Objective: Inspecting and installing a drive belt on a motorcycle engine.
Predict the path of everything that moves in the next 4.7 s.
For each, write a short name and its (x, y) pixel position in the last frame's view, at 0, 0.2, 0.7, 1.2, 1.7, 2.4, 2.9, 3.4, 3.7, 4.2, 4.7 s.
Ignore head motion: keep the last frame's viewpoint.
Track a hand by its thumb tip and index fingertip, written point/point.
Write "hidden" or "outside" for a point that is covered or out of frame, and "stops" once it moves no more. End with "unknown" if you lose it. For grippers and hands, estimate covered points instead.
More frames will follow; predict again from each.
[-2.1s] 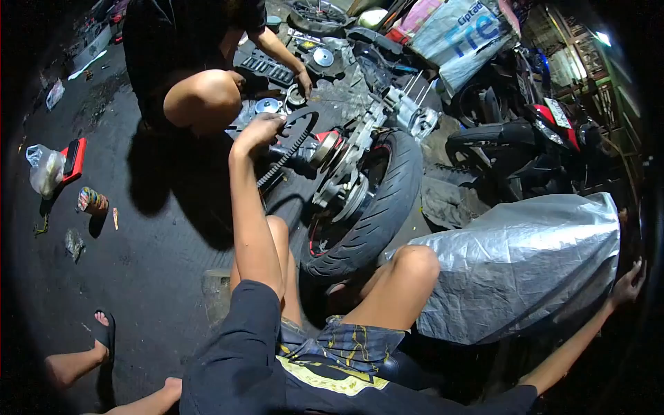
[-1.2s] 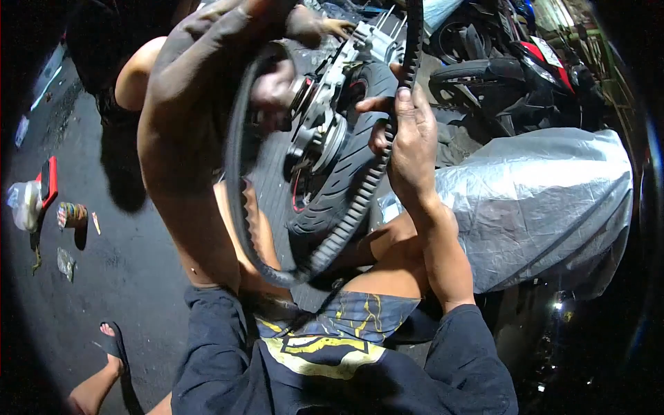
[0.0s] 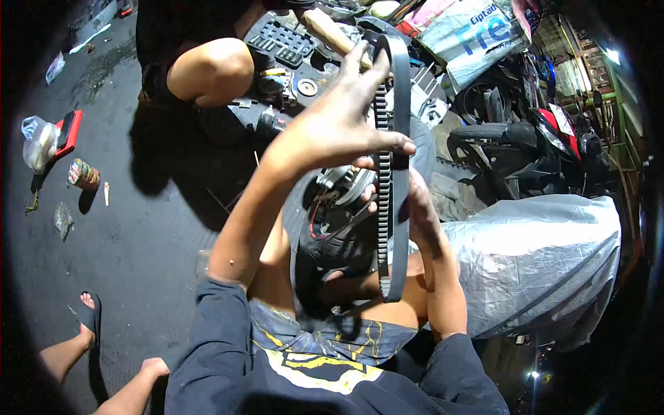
black toothed drive belt: (392, 164) (396, 167) (361, 140) (322, 142) (419, 194) (399, 121) (370, 110) (379, 106) (379, 110) (374, 104) (369, 100)
left hand: (402, 151)/(383, 51) (413, 150)/(378, 48) (355, 52)/(342, 2) (268, 89)/outside (352, 247)/(412, 153) (437, 154)/(426, 153) (424, 132)/(418, 124) (333, 48)/(343, 57) (309, 42)/(326, 56) (310, 38)/(313, 40) (303, 44)/(309, 43)
right hand: (414, 184)/(370, 151) (392, 194)/(375, 156) (355, 232)/(386, 144) (398, 201)/(404, 172) (438, 191)/(440, 188) (441, 174)/(406, 151) (463, 198)/(435, 164) (473, 191)/(453, 146) (465, 189)/(450, 145) (453, 181)/(446, 151) (454, 188)/(446, 155)

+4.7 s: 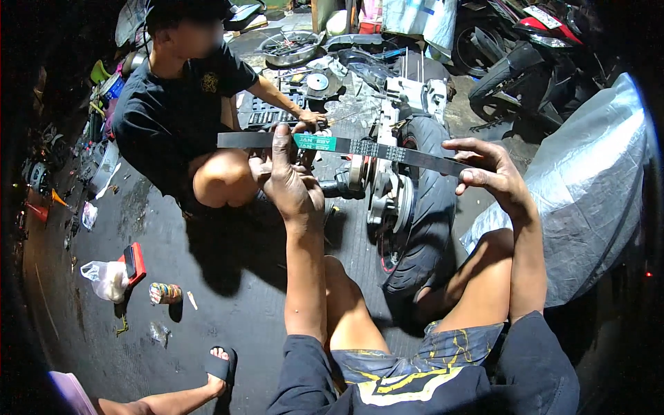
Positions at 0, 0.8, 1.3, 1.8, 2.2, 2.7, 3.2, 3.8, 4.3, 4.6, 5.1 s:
black toothed drive belt: (351, 147) (389, 157) (376, 169) (355, 248) (344, 315) (324, 299) (320, 287) (409, 191) (379, 190) (377, 194) (371, 189)
left hand: (275, 133)/(280, 127) (245, 143)/(259, 145) (201, 163)/(237, 174) (141, 265)/(131, 246) (129, 324)/(125, 314) (128, 302)/(126, 289) (127, 287)/(126, 267) (278, 257)/(286, 229) (228, 223)/(246, 193) (232, 217)/(231, 187) (241, 192)/(242, 162)
right hand: (465, 177)/(447, 146) (523, 146)/(473, 136) (519, 146)/(497, 198) (533, 198)/(521, 217) (544, 243)/(530, 252) (527, 243)/(517, 256) (529, 232)/(514, 252) (542, 143)/(515, 161) (527, 158)/(511, 172) (519, 172)/(516, 181) (517, 178)/(519, 181)

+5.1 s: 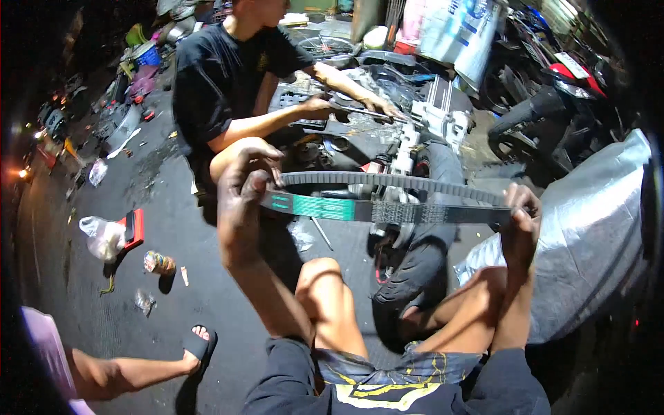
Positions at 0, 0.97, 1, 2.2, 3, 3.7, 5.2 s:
black toothed drive belt: (384, 200) (362, 195) (362, 195) (347, 169) (374, 182) (384, 186) (386, 174)
left hand: (273, 178)/(275, 152) (461, 222)/(486, 178) (462, 217)/(488, 179) (364, 187)/(345, 141) (372, 201)/(382, 158) (378, 216)/(387, 171) (377, 199)/(381, 184)
right hand: (516, 213)/(518, 217) (513, 202)/(500, 199) (517, 197)/(504, 192) (510, 197)/(480, 190) (494, 203)/(477, 195) (471, 208)/(453, 198) (468, 215)/(452, 204)

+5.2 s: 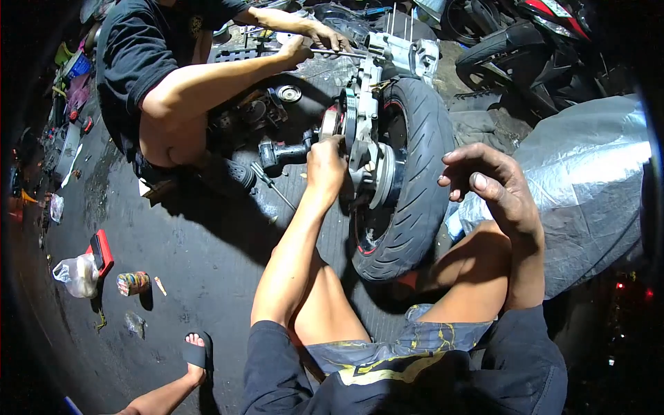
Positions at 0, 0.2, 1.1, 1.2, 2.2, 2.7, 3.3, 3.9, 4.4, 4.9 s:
black toothed drive belt: (348, 122) (347, 123) (339, 125) (340, 125) (341, 129) (346, 125) (346, 125) (346, 128) (346, 138) (346, 135)
left hand: (341, 153)/(343, 135) (338, 152)/(345, 132) (335, 159)/(342, 121) (335, 156)/(342, 123) (332, 161)/(342, 126) (337, 160)/(342, 131) (343, 153)/(332, 147) (345, 140)/(335, 143) (342, 154)/(326, 148) (343, 146)/(324, 144)
right hand: (474, 180)/(446, 161) (474, 182)/(446, 163) (471, 186)/(443, 165) (470, 187)/(441, 166) (463, 194)/(433, 172) (461, 197)/(433, 173) (461, 201)/(435, 174) (461, 198)/(436, 172) (463, 203)/(435, 176) (462, 206)/(435, 179)

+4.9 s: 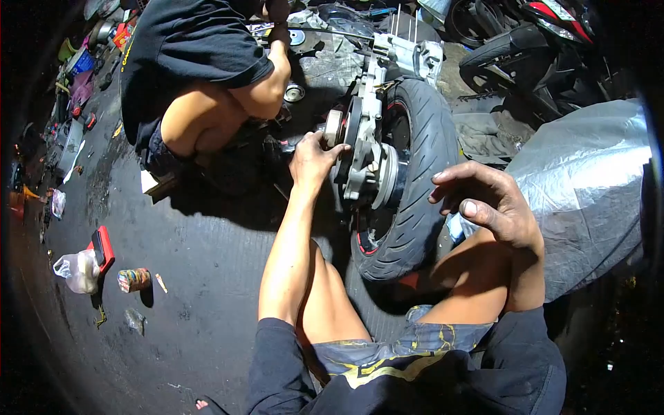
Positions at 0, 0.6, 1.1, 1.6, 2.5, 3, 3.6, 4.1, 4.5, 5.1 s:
black toothed drive belt: (350, 135) (348, 148) (348, 148) (344, 137) (349, 139) (349, 143) (348, 147) (348, 143) (345, 150) (345, 150)
left hand: (347, 146)/(328, 144) (333, 172)/(308, 132) (307, 171)/(282, 147) (352, 132)/(313, 119) (347, 146)/(321, 125) (352, 146)/(314, 125) (340, 132)/(338, 112) (341, 141)/(330, 141) (317, 130)/(306, 128) (315, 139)/(297, 126)
right hand: (464, 208)/(438, 180) (459, 211)/(434, 180) (466, 223)/(439, 188) (470, 224)/(441, 188) (462, 235)/(433, 194) (464, 231)/(436, 193) (464, 238)/(436, 196) (468, 246)/(441, 201) stops

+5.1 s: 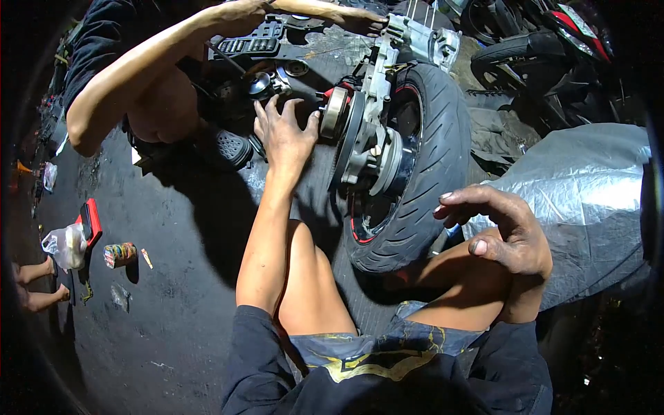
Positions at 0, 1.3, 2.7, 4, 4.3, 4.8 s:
black toothed drive belt: (350, 135) (350, 135) (355, 130) (346, 140) (324, 152) (344, 137)
left hand: (316, 116)/(297, 101) (310, 129)/(317, 82) (353, 135)/(343, 148) (344, 160)/(336, 162) (331, 202)/(311, 154) (350, 152)/(336, 133)
right hand: (475, 252)/(447, 199) (474, 250)/(449, 196) (409, 233)/(387, 193) (408, 240)/(389, 192) (409, 241)/(389, 193) (405, 247)/(383, 199)

